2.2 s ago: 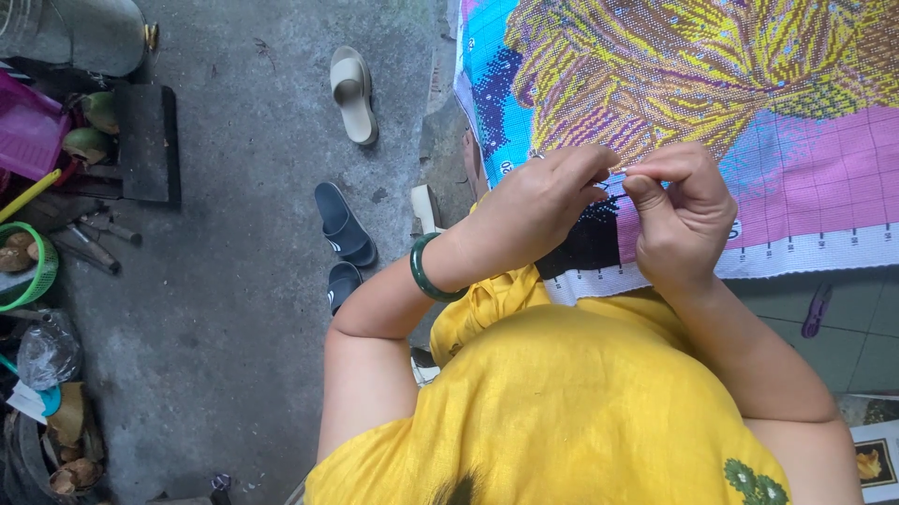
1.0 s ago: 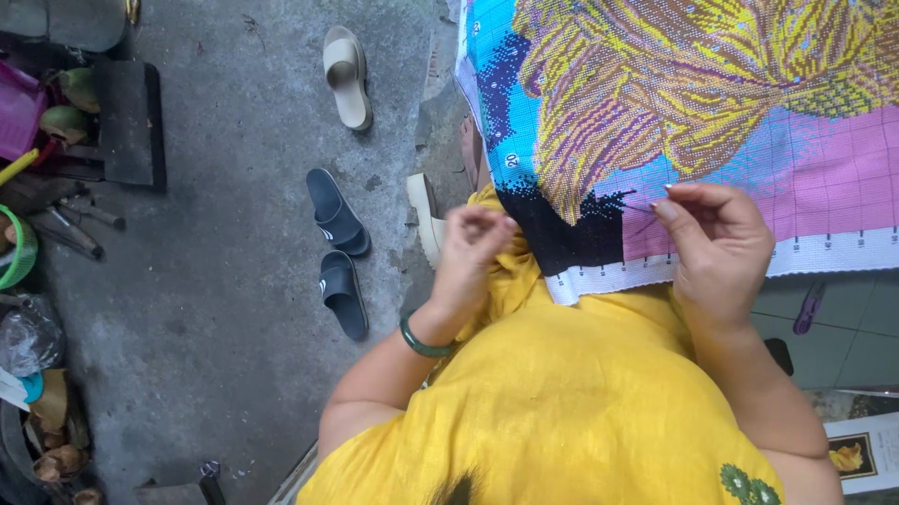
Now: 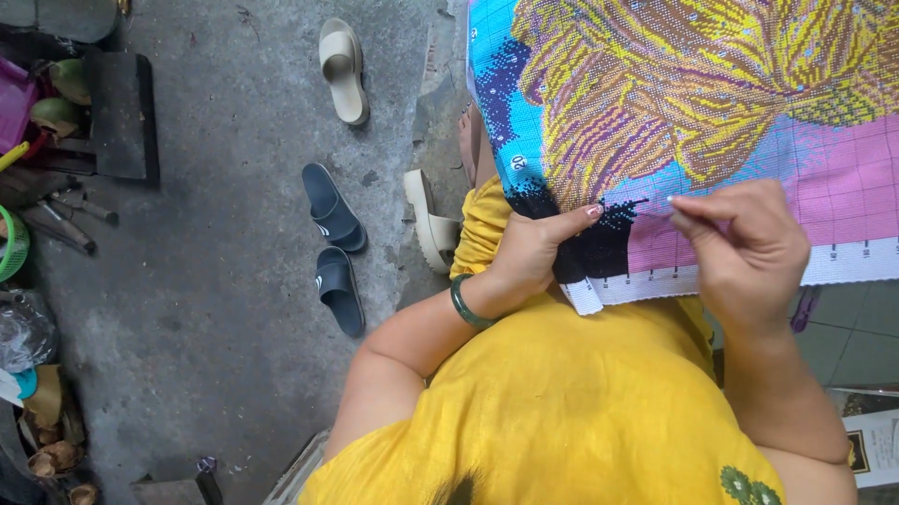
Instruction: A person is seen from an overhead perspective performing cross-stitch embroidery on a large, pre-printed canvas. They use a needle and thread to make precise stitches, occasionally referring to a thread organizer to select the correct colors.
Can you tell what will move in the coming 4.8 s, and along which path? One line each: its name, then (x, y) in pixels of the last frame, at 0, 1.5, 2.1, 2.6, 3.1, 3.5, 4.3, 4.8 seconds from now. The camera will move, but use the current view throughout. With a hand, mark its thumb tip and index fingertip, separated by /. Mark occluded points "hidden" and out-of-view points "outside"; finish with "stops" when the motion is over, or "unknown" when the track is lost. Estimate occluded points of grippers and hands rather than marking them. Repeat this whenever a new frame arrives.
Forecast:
needle with dark thread: (663, 213) (620, 208) (628, 210) (630, 211) (613, 220) (612, 238) (649, 214) (635, 212)
left hand: (596, 210)/(594, 187) (604, 211)/(597, 182) (605, 207)/(595, 179) (611, 212)/(599, 177) (607, 223)/(595, 182) stops
right hand: (672, 207)/(680, 204) (641, 220)/(629, 211) (656, 203)/(641, 210) (650, 204)/(642, 213) (623, 224)/(616, 196) (620, 233)/(619, 248) (679, 213)/(661, 218) (691, 217)/(646, 214)

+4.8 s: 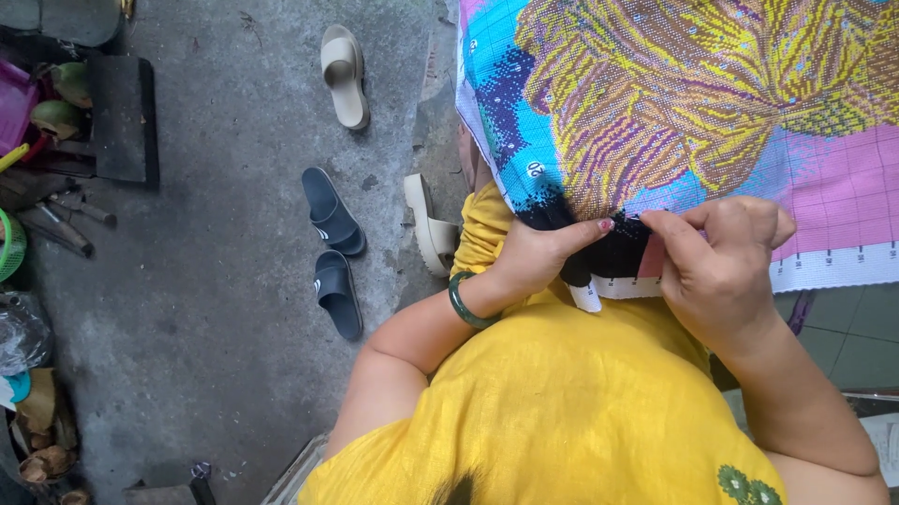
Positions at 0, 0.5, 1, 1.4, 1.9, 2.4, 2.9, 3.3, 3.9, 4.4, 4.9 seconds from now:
needle with dark thread: (634, 216) (631, 216) (630, 214) (634, 215) (640, 204) (624, 232) (661, 222) (641, 212) stops
right hand: (689, 221)/(645, 218) (681, 223)/(643, 217) (671, 208)/(642, 211) (668, 198)/(642, 213) (666, 198)/(644, 195) (648, 257)/(638, 272) (677, 218)/(667, 232) (685, 218)/(655, 218) (671, 217)/(647, 215) (672, 224)/(648, 215) (670, 212)/(651, 217)

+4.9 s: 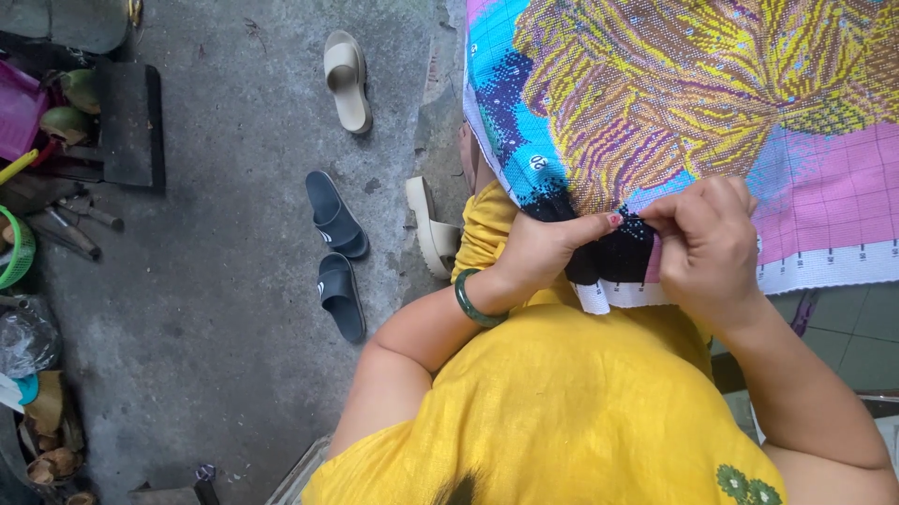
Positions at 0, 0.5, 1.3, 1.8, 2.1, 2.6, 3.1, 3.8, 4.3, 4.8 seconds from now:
needle with dark thread: (636, 216) (633, 216) (637, 220) (631, 242) (659, 229) (648, 224) (631, 220) stops
right hand: (667, 212)/(648, 217) (658, 208)/(644, 213) (653, 221)/(651, 206) (675, 232)/(675, 261) (677, 224)/(681, 221) (658, 226)/(658, 225) (676, 231)/(640, 224) (671, 231)/(638, 219) (676, 234)/(642, 222) (665, 215)/(648, 226)

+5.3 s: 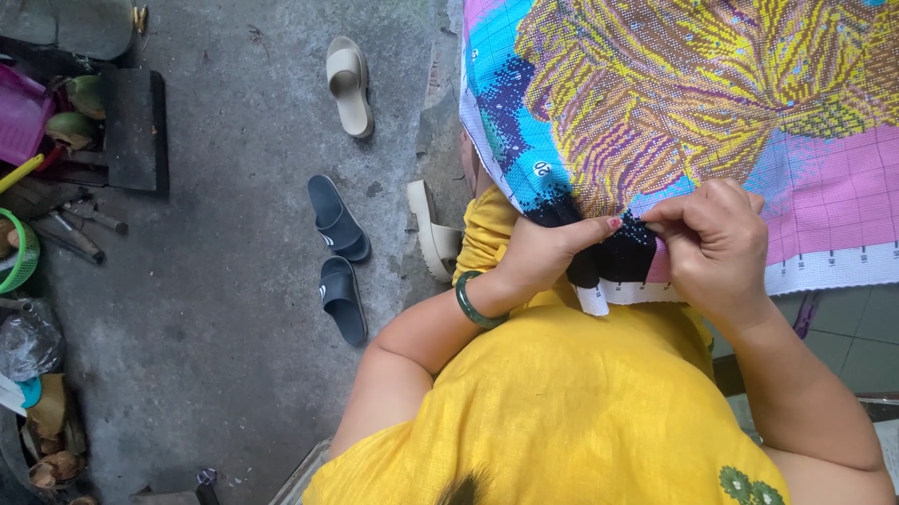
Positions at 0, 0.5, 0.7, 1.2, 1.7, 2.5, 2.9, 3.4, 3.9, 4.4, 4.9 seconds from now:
printed cross-stitch canvas: (690, 149) (689, 149) (691, 149) (695, 125) (686, 126) (695, 126) (705, 152) (703, 151) (702, 148) stops
needle with dark thread: (638, 220) (638, 221) (639, 220) (627, 221) (619, 224) (611, 245) (655, 201) (664, 192) (665, 191) (653, 191) (635, 198)
left hand: (616, 219)/(604, 179) (618, 216)/(607, 182) (620, 216)/(609, 182) (623, 221)/(606, 170) (617, 223)/(604, 182) (620, 234)/(605, 203) (619, 220)/(604, 184) (618, 221)/(605, 180) (617, 216)/(608, 180) (604, 210)/(595, 210) (550, 201)/(451, 177)
right hand: (664, 215)/(646, 222) (662, 214)/(649, 221) (662, 213)/(648, 220) (639, 224)/(635, 217) (647, 225)/(630, 229) (653, 227)/(641, 256) (672, 201)/(672, 196) (682, 182)/(683, 189) (691, 173)/(704, 177) (678, 175)/(694, 177) (647, 188)/(668, 181)

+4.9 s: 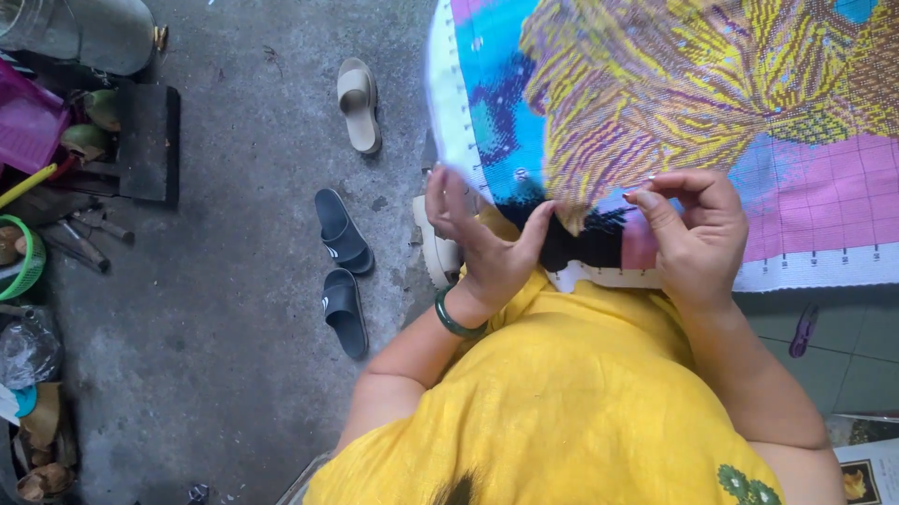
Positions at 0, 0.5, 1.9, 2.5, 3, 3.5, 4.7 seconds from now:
needle with dark thread: (628, 201) (619, 194) (608, 184) stops
left hand: (547, 202)/(456, 177) (612, 219)/(616, 201) (597, 188)/(593, 193) (597, 193)/(596, 196) (597, 194)/(592, 199) (597, 211)/(592, 207) (596, 219)/(602, 174)
right hand: (639, 192)/(658, 184) (637, 184)/(670, 177) (622, 172)/(625, 176) (626, 173)/(627, 176) (635, 171)/(632, 185) (637, 168)/(633, 180) (630, 174)/(631, 183)

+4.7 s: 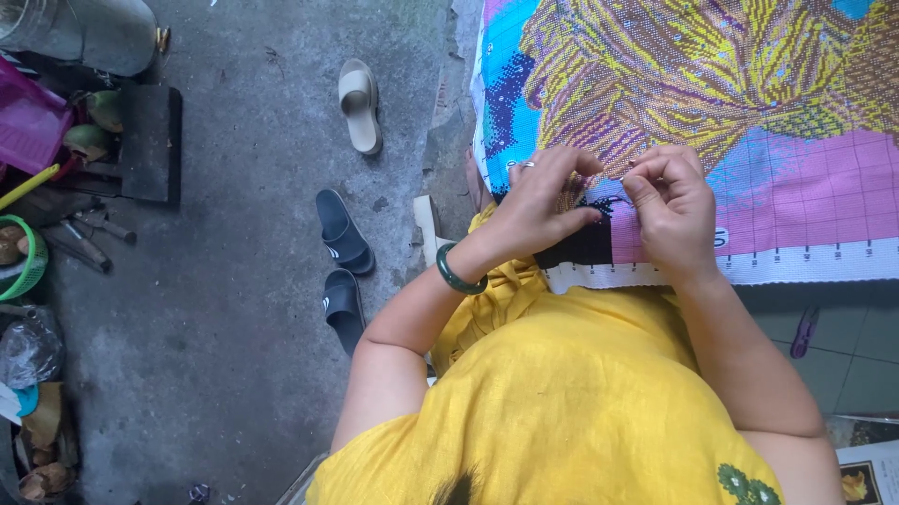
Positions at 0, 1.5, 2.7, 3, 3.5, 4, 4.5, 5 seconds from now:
printed cross-stitch canvas: (687, 146) (676, 143) (662, 159) stops
needle with dark thread: (614, 184) (606, 189) (609, 222) (596, 217) stops
left hand: (596, 217)/(602, 172) (527, 205)/(481, 188) (569, 214)/(571, 193) (569, 214)/(566, 218) (567, 214)/(567, 191) (568, 215)/(568, 190) stops
right hand: (629, 172)/(631, 181) (610, 184)/(611, 191) (656, 221)/(617, 226) (635, 218)/(606, 221) (622, 219)/(603, 217) (630, 214)/(603, 215) (630, 215)/(602, 216) (619, 212)/(601, 214)

